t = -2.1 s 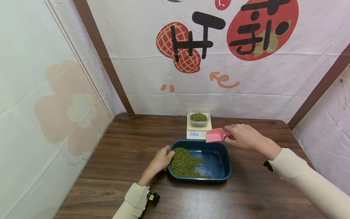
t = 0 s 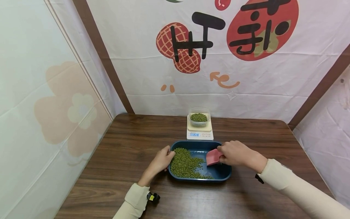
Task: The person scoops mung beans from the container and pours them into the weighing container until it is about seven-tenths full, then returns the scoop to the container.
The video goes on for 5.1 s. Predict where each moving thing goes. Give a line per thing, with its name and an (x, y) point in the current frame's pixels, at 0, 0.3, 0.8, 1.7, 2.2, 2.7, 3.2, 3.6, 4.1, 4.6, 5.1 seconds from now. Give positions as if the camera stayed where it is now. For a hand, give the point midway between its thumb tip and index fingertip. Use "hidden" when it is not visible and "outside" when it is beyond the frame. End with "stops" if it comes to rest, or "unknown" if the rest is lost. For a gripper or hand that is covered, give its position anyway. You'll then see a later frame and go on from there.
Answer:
pink plastic scoop: (215, 156) (212, 156) (206, 155) (198, 156) (194, 156) (192, 157) (188, 158) (185, 160) stops
right hand: (215, 156) (212, 156) (206, 155) (198, 156) (194, 157) (189, 157) (185, 159) (183, 162) stops

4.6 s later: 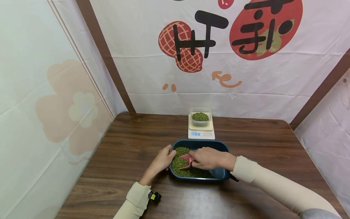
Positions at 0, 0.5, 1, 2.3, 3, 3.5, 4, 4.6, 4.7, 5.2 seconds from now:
pink plastic scoop: (187, 161) (188, 161) (190, 159) (195, 148) (197, 140) (197, 135) (198, 131) (201, 125) (201, 125) (205, 119)
right hand: (186, 162) (187, 162) (192, 160) (200, 150) (200, 143) (201, 138) (201, 134) (203, 129) (203, 127) (206, 122)

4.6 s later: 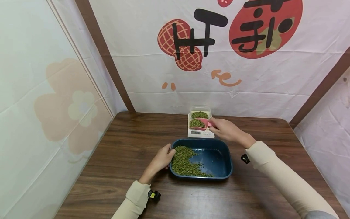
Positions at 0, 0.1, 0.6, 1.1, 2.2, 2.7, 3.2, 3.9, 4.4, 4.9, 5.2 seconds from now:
pink plastic scoop: (200, 124) (201, 124) (204, 118) (206, 115) (210, 112) stops
right hand: (202, 127) (202, 126) (205, 121) (207, 119) (210, 115) stops

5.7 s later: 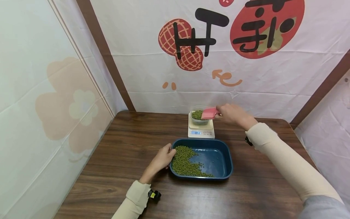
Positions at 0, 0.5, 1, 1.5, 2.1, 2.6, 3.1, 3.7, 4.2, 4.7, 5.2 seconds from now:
pink plastic scoop: (211, 113) (209, 117) (207, 123) (208, 127) (211, 136) (214, 146) (216, 157) (213, 163) (207, 164) (201, 164) (197, 163)
right hand: (210, 115) (209, 120) (208, 125) (212, 130) (215, 138) (219, 147) (219, 157) (215, 163) (208, 164) (203, 164) (197, 164)

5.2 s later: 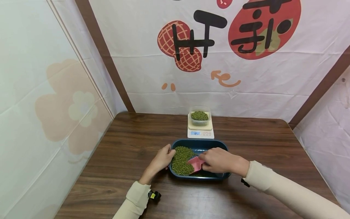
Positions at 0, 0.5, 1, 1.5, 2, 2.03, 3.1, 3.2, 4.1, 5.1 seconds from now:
pink plastic scoop: (197, 164) (193, 164) (188, 165) (188, 165) (189, 164) (189, 164) (194, 156) (194, 155) (198, 145) (200, 133)
right hand: (197, 164) (192, 164) (188, 166) (187, 166) (190, 166) (190, 166) (197, 157) (198, 156) (202, 147) (203, 136)

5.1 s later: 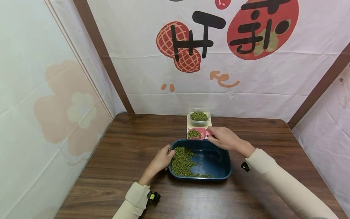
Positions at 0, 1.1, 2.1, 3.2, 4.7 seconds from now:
pink plastic scoop: (199, 134) (202, 124) (205, 117) (207, 114) (210, 111)
right hand: (203, 137) (204, 127) (206, 121) (207, 117) (210, 113)

